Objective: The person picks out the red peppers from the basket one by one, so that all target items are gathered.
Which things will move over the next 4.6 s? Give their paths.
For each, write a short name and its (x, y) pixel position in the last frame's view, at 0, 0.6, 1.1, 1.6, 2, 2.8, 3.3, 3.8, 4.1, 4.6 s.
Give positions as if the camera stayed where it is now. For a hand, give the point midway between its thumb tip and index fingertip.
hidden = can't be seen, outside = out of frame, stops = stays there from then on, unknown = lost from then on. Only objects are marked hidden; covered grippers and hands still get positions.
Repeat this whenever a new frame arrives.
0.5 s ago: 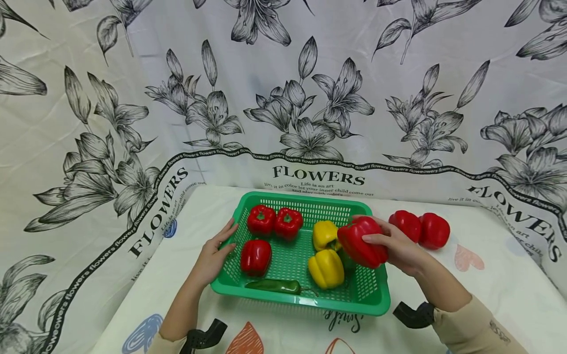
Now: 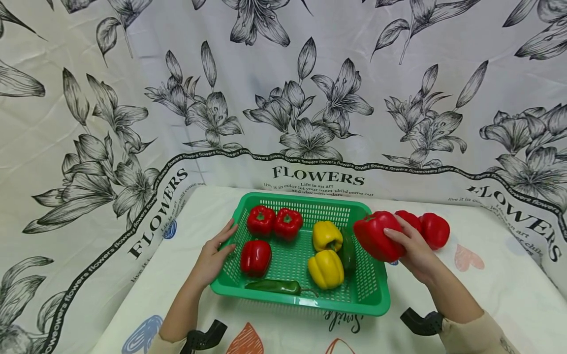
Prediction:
red bell pepper: (380, 236) (408, 226) (431, 222) (444, 216) (458, 215) (472, 217) (471, 226) (467, 231) (466, 236) (463, 237)
right hand: (377, 227) (410, 217) (438, 208) (452, 202) (467, 203) (482, 208) (481, 215) (479, 222) (477, 226) (473, 230)

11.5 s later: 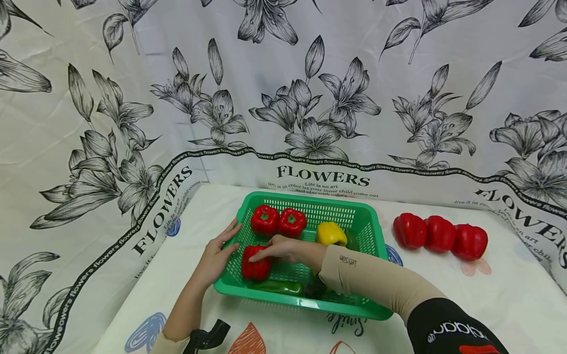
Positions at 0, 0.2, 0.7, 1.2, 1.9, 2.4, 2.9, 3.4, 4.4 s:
red bell pepper: (257, 263) (257, 262) (260, 261) (269, 257) (291, 249) (318, 243) (354, 236) (384, 240) (424, 255)
right hand: (250, 257) (250, 257) (254, 255) (264, 250) (285, 241) (314, 235) (349, 228) (388, 229) (429, 240)

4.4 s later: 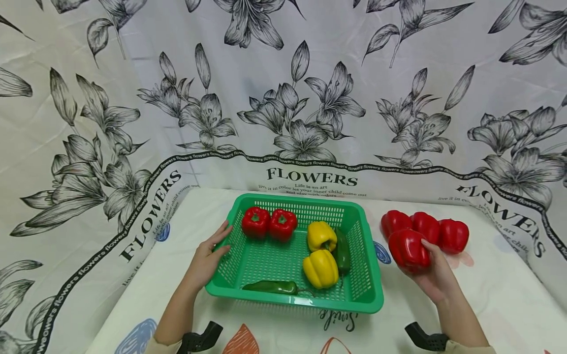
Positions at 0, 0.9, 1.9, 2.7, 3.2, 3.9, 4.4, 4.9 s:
right hand: (414, 235) (416, 242) (412, 248) (412, 249) (420, 238) (389, 202) (339, 195) (297, 208)

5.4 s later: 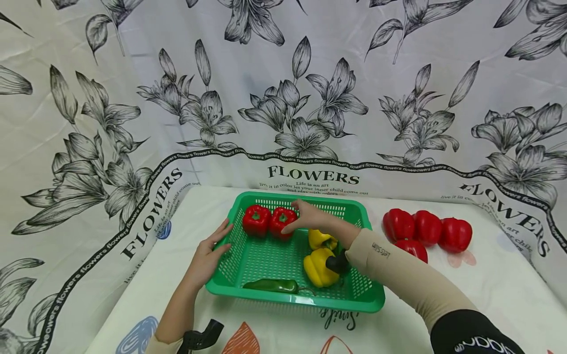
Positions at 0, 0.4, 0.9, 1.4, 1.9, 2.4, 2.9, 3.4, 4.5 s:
red bell pepper: (283, 223) (281, 223) (281, 223) (279, 223) (280, 222) (284, 218) (292, 216) (312, 216) (370, 227)
right hand: (280, 217) (277, 219) (275, 222) (275, 223) (275, 224) (279, 219) (287, 215) (306, 211) (367, 220)

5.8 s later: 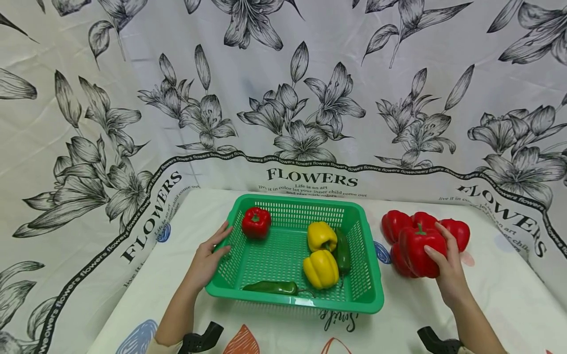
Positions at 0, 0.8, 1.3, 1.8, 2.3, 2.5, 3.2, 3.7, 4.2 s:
red bell pepper: (423, 251) (449, 259) (451, 262) (450, 264) (448, 265) (447, 266) (444, 265) stops
right hand: (423, 237) (455, 243) (460, 246) (460, 250) (460, 250) (459, 250) (451, 250) stops

